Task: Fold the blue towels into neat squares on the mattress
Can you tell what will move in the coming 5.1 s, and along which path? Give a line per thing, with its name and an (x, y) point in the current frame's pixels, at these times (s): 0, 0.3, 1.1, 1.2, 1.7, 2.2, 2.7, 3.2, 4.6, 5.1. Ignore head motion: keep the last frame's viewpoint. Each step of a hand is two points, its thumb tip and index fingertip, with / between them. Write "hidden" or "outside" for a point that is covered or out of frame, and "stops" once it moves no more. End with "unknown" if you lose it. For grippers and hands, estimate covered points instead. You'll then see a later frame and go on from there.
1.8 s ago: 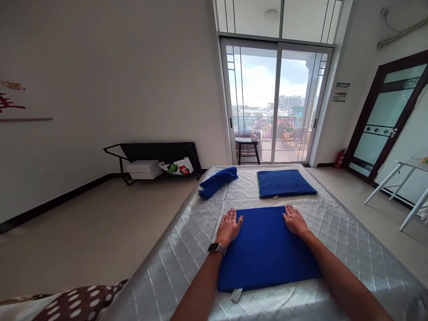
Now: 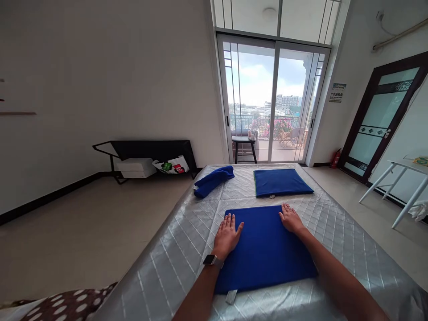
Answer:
left hand: (242, 223)/(234, 215) (240, 224)/(232, 215) (251, 217)/(244, 210) (243, 217)/(235, 210) (243, 217)/(234, 210) (252, 215)/(244, 207) (261, 225)/(254, 216) (242, 228)/(233, 219) (241, 248)/(233, 233) (256, 249)/(249, 233)
right hand: (279, 212)/(281, 204) (279, 212)/(281, 204) (278, 212)/(280, 204) (279, 212)/(280, 204) (280, 217)/(282, 208) (281, 221)/(283, 211) (281, 220)/(284, 211) (284, 226)/(284, 215) (286, 237)/(286, 224) (288, 250)/(289, 234)

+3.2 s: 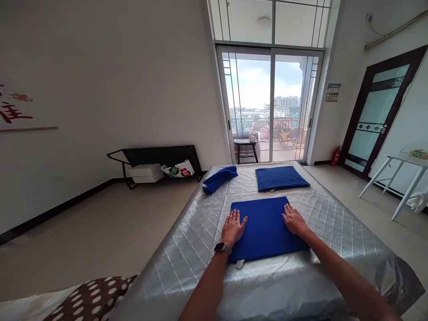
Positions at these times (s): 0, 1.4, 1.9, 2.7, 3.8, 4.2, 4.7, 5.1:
left hand: (246, 217)/(238, 210) (246, 232)/(238, 222) (258, 232)/(252, 221) (255, 257)/(260, 242) (281, 225)/(280, 222) (269, 219)/(264, 210) (242, 219)/(234, 212) (240, 221)/(233, 213)
right hand: (282, 213)/(283, 205) (284, 222)/(284, 212) (286, 232)/(286, 220) (286, 232)/(287, 220) (281, 215)/(283, 206) (282, 214)/(283, 206) (280, 210)/(282, 203) (277, 203)/(279, 197)

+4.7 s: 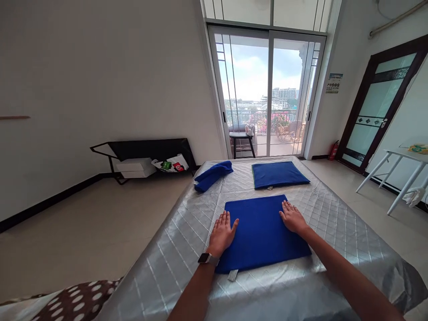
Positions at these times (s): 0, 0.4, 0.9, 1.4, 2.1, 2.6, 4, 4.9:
left hand: (237, 220)/(228, 212) (235, 222)/(228, 213) (275, 214)/(272, 203) (258, 208)/(253, 201) (240, 209)/(232, 202) (237, 211)/(229, 203) (234, 222)/(227, 213) (278, 222)/(272, 210)
right hand: (279, 210)/(280, 201) (275, 202)/(277, 195) (275, 203)/(277, 195) (274, 202)/(276, 195) (276, 203)/(277, 195) (277, 210)/(279, 202) (277, 210)/(279, 202) (282, 222)/(282, 211)

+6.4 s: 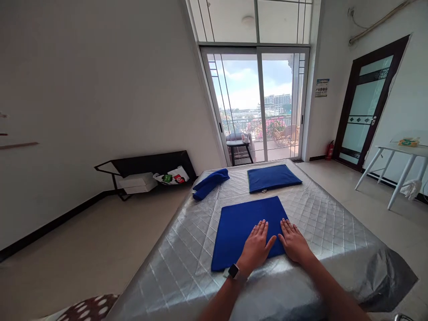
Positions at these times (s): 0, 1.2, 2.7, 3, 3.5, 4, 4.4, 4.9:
left hand: (272, 236)/(266, 223) (232, 253)/(226, 239) (234, 219)/(226, 214) (234, 220)/(226, 214) (249, 221)/(244, 212) (265, 207)/(262, 201) (233, 212)/(226, 207) (235, 211)/(227, 207)
right hand: (278, 234)/(278, 221) (273, 215)/(274, 206) (271, 210)/(273, 203) (268, 203)/(271, 197) stops

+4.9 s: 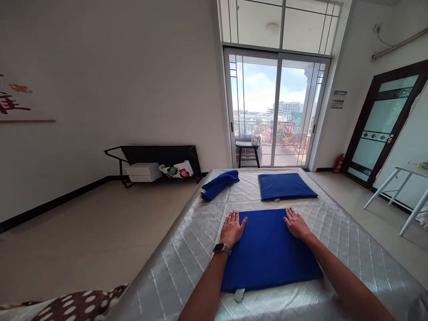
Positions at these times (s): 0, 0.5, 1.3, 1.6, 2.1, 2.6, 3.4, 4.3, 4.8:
left hand: (245, 218)/(237, 211) (245, 218)/(236, 211) (262, 224)/(257, 216) (245, 228)/(237, 220) (246, 228)/(238, 220) (270, 231)/(265, 220) (245, 252)/(238, 237) (266, 252)/(257, 236) (276, 261)/(270, 243)
right hand: (284, 217)/(285, 208) (285, 223)/(287, 214) (284, 223)/(286, 214) (285, 223)/(286, 214) (289, 234)/(290, 223) (289, 235)/(290, 223) (289, 234)/(290, 223) (293, 251)/(293, 236) (291, 252)/(292, 236)

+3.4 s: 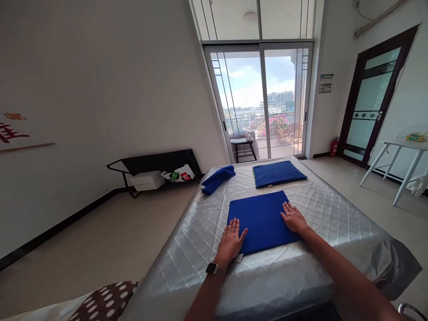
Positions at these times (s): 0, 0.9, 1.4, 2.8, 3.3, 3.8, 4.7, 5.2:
left hand: (244, 230)/(238, 220) (261, 227)/(253, 217) (270, 233)/(264, 221) (253, 234)/(250, 222) (273, 211)/(266, 204) (245, 213)/(236, 208) (252, 212)/(248, 206) (272, 201)/(269, 196)
right hand: (280, 212)/(282, 203) (283, 223)/(285, 213) (282, 224)/(284, 213) (276, 209)/(278, 201) (277, 209)/(278, 201) (278, 209)/(280, 201) (274, 198)/(276, 192) (275, 198)/(275, 192)

